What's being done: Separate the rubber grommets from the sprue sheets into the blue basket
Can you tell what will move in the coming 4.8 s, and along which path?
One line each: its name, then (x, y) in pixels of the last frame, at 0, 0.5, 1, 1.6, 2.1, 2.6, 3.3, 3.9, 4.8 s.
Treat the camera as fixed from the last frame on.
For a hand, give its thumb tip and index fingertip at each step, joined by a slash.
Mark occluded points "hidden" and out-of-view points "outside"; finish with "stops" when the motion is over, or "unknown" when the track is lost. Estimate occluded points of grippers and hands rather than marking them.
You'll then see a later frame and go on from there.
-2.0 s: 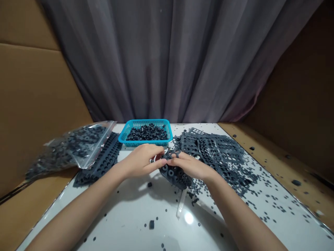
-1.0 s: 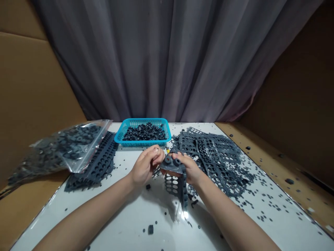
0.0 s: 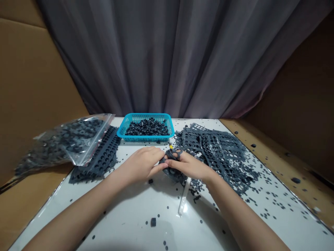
dark rubber sprue sheet with grommets: (173, 160) (169, 170) (167, 172) (168, 169) (171, 164) (170, 164) (168, 165) (180, 154) (168, 155)
left hand: (167, 165)/(163, 167) (164, 150)/(163, 160) (162, 147)/(160, 152) (150, 136)/(152, 148) (150, 138)/(155, 148) (150, 148)/(155, 146) (159, 152)/(159, 152) (157, 168)/(158, 168) (153, 128)/(153, 125)
right hand: (165, 162)/(167, 166) (169, 157)/(167, 162) (166, 155)/(164, 157) (166, 154)/(165, 154) (168, 149)/(168, 150) (169, 157)/(166, 149) (166, 158)/(163, 154) (180, 140)/(178, 136) (169, 150)/(174, 148)

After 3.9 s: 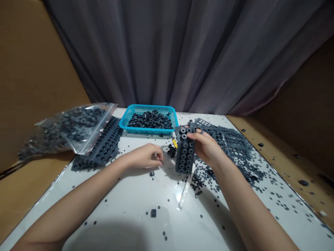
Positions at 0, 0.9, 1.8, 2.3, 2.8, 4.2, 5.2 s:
dark rubber sprue sheet with grommets: (185, 149) (173, 149) (181, 164) (183, 160) (182, 158) (178, 159) (173, 159)
left hand: (159, 161)/(160, 162) (157, 120)/(158, 117) (172, 143)/(164, 156) (170, 137)/(169, 148) (169, 145)/(169, 148) (160, 129)/(165, 140) (170, 149)/(169, 153)
right hand: (187, 135)/(184, 130) (174, 144)/(179, 142) (178, 144)/(176, 151) (181, 141)/(178, 148) (180, 140)/(183, 147) (181, 139)/(180, 143) (170, 148)/(169, 151)

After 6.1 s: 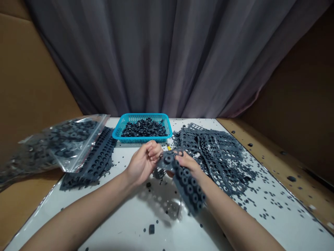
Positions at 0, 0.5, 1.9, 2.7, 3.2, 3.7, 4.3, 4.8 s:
dark rubber sprue sheet with grommets: (182, 178) (174, 172) (176, 171) (179, 179) (177, 179) (180, 177) (170, 177) (157, 165)
left hand: (155, 144)/(149, 156) (150, 150)/(158, 151) (147, 145)/(157, 142) (165, 167)/(157, 170) (164, 162)/(159, 168) (164, 154)/(156, 166) (137, 126)/(137, 129) (141, 126)/(142, 127)
right hand: (174, 156)/(171, 160) (168, 156)/(169, 160) (169, 150)/(173, 156) (167, 164)/(166, 166) (167, 161)/(168, 164) unknown

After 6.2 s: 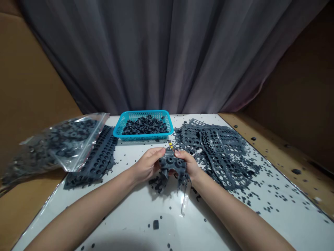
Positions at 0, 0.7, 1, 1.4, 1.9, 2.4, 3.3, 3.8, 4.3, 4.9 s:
left hand: (169, 149)/(169, 159) (161, 142)/(157, 155) (157, 149)/(158, 155) (165, 159)/(158, 164) (165, 152)/(158, 163) (168, 158)/(164, 173) (166, 148)/(162, 159) (151, 133)/(152, 147) (152, 136)/(154, 144) (161, 150)/(158, 153)

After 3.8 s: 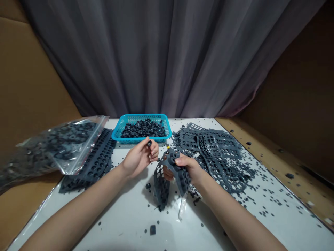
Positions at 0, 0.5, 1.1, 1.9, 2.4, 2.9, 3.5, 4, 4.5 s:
dark rubber sprue sheet with grommets: (172, 171) (166, 171) (168, 172) (169, 178) (171, 170) (165, 162) (158, 152) (153, 151) (156, 157)
left hand: (150, 137)/(151, 151) (151, 140)/(152, 147) (159, 154)/(157, 157) (162, 164)/(153, 171) (165, 155)/(161, 163) (158, 146)/(156, 152) (140, 124)/(142, 127) (142, 120)/(144, 123) (152, 145)/(144, 157)
right hand: (175, 161)/(169, 164) (170, 158)/(169, 158) (164, 156)/(167, 160) (161, 173)/(169, 175) (173, 157)/(179, 168) unknown

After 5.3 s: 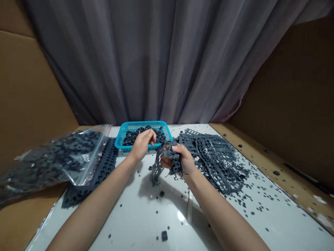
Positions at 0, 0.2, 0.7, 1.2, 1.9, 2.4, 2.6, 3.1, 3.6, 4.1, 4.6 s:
dark rubber sprue sheet with grommets: (168, 158) (165, 163) (157, 165) (166, 160) (171, 166) (173, 157) (170, 155) (166, 158) (171, 155) (172, 152) (176, 158)
left hand: (154, 130)/(153, 141) (143, 133)/(144, 135) (141, 134)/(139, 133) (165, 159)/(156, 160) (167, 152)/(158, 159) (168, 142)/(165, 151) (163, 138)/(162, 145) (152, 134)/(153, 145) (153, 127)/(154, 140) (155, 136)/(157, 141) (167, 150)/(160, 157)
right hand: (172, 147)/(171, 154) (166, 153)/(161, 157) (153, 161)/(154, 163) (159, 171)/(160, 162) (166, 156)/(167, 161) (172, 146)/(169, 147) (171, 144)/(169, 147) (169, 145)/(165, 145) (172, 144)/(169, 144) (171, 142)/(170, 143) (170, 147)/(170, 150)

